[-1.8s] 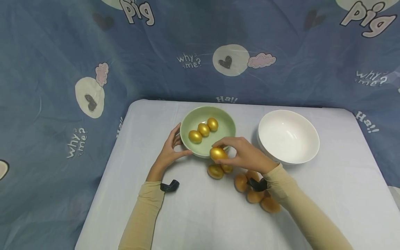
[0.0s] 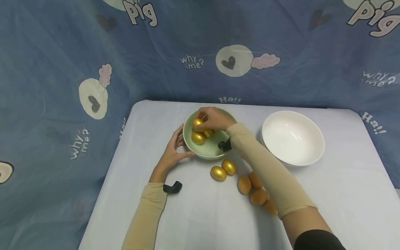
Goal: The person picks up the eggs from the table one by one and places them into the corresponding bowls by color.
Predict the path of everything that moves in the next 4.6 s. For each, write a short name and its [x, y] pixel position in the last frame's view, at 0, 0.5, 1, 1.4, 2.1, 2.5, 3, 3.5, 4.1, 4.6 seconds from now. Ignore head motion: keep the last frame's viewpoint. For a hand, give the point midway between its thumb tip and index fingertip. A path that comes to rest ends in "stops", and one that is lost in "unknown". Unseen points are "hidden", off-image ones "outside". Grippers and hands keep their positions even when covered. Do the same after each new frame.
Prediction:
right hand: [190, 123] [188, 128] [190, 128] [192, 126] [200, 159] [208, 176] [211, 174] [210, 177] [209, 178] [208, 173]

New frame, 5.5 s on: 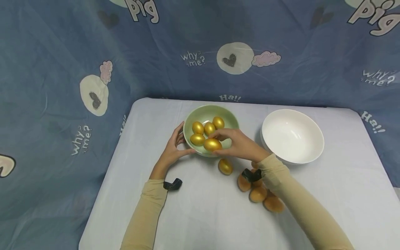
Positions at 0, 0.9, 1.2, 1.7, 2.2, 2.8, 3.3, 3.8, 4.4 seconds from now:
golden egg: [212, 145] [205, 122] [202, 120] [203, 118] [205, 122] stops
right hand: [205, 147] [196, 123] [194, 120] [195, 118] [198, 122] [202, 120] [207, 138] [217, 156] [220, 166]

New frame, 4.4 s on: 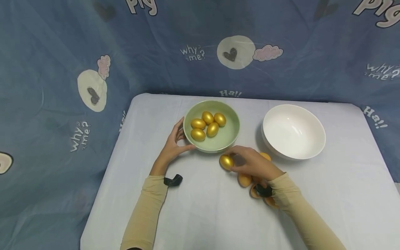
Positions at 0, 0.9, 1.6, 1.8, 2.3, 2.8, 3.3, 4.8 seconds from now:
golden egg: [226, 162] [226, 161] [226, 160] [225, 159] [224, 158] [219, 144] [210, 130] [201, 121]
right hand: [220, 162] [217, 162] [217, 162] [217, 161] [217, 160] [210, 145] [202, 130] [192, 122]

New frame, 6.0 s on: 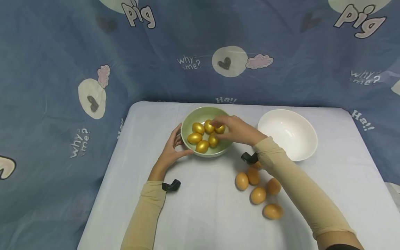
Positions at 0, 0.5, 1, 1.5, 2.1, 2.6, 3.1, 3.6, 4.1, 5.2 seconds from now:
brown egg: [242, 181] [242, 181] [242, 181] [242, 181] [242, 181] [242, 181] [242, 182] [246, 183] [246, 182] [256, 165]
left hand: [182, 137] [182, 137] [181, 136] [183, 137] [200, 155] [237, 175] [243, 179] [246, 181] [247, 181] [256, 163]
right hand: [207, 131] [239, 133] [282, 133] [307, 133] [304, 137] stops

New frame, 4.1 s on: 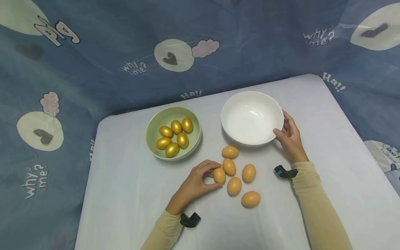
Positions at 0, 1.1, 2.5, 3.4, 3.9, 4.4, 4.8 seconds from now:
brown egg: [219, 176] [223, 158] [257, 107] [269, 113] [263, 118] [260, 116] [253, 120]
left hand: [216, 175] [219, 157] [252, 106] [263, 114] [255, 119] stops

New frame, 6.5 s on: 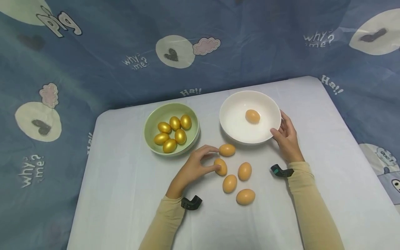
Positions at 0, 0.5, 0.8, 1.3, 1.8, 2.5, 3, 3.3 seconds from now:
brown egg: [221, 167] [221, 167] [221, 167] [221, 167] [221, 167] [218, 154] [222, 136] [226, 125]
left hand: [214, 159] [217, 166] [219, 165] [218, 165] [218, 165] [214, 153] [219, 136] [221, 125]

